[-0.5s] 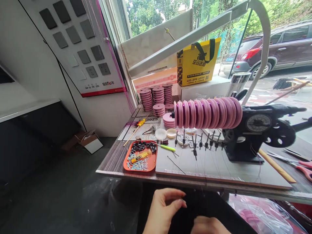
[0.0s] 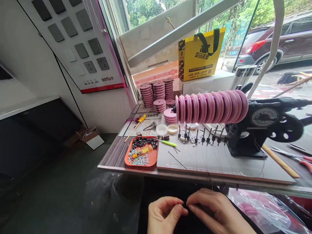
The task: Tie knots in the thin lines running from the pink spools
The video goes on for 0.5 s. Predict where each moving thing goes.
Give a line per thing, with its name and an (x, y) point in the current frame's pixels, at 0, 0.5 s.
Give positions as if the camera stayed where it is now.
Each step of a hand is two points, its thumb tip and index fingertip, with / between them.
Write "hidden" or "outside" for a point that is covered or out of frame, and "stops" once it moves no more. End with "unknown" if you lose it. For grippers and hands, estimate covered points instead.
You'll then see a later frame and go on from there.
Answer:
left hand: (186, 205)/(184, 204) (187, 206)/(184, 212)

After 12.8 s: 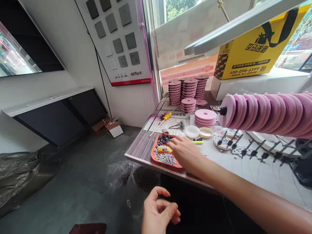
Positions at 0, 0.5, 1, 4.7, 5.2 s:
yellow lighter: (165, 150) (175, 198) (174, 206) (166, 155) (166, 155)
left hand: (178, 201)/(168, 200) (172, 210)/(157, 207) (170, 213)/(158, 209) unknown
right hand: (173, 150)/(172, 151) (171, 188)/(178, 212) (168, 193)/(181, 219) (210, 154)/(207, 162) (247, 166)/(238, 171)

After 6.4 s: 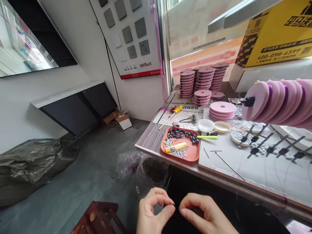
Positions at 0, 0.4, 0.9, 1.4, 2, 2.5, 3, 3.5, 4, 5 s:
thin line with black beads: (237, 198) (241, 198) (242, 199) (241, 198) (239, 197) (239, 196) (233, 188) (232, 190) (236, 193) (238, 189)
left hand: (176, 205)/(174, 206) (183, 206)/(179, 210) (183, 208)/(181, 210) (178, 204)/(180, 213) (179, 204)/(182, 213) (187, 203)/(196, 195) (186, 199)/(188, 206) (192, 202)/(185, 213) (186, 211)/(188, 208) (190, 201)/(192, 209)
right hand: (178, 209)/(181, 220) (184, 202)/(184, 213) (188, 203)/(186, 212) (187, 203)/(182, 207) (186, 203)/(187, 217) (190, 201)/(201, 212) (191, 196)/(197, 208) (195, 203)/(190, 208) (193, 201)/(194, 212) (200, 204)/(204, 216)

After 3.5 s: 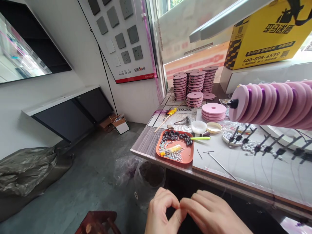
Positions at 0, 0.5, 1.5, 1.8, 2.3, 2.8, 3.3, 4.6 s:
thin line with black beads: (225, 191) (229, 194) (230, 191) (235, 188) (237, 196) (252, 175) (252, 177) (247, 178)
left hand: (187, 206)/(181, 218) (182, 216)/(184, 212) (185, 206)/(187, 213) (194, 202)/(195, 215) (197, 188)/(200, 201) (218, 191)/(211, 187) (207, 186)/(207, 194) (204, 190)/(202, 191)
right hand: (189, 207)/(186, 212) (188, 205)/(189, 216) (194, 207)/(199, 220) (204, 206)/(206, 216) (222, 184)/(223, 193) (216, 184)/(220, 195) (209, 190)/(211, 197) (201, 187)/(207, 202)

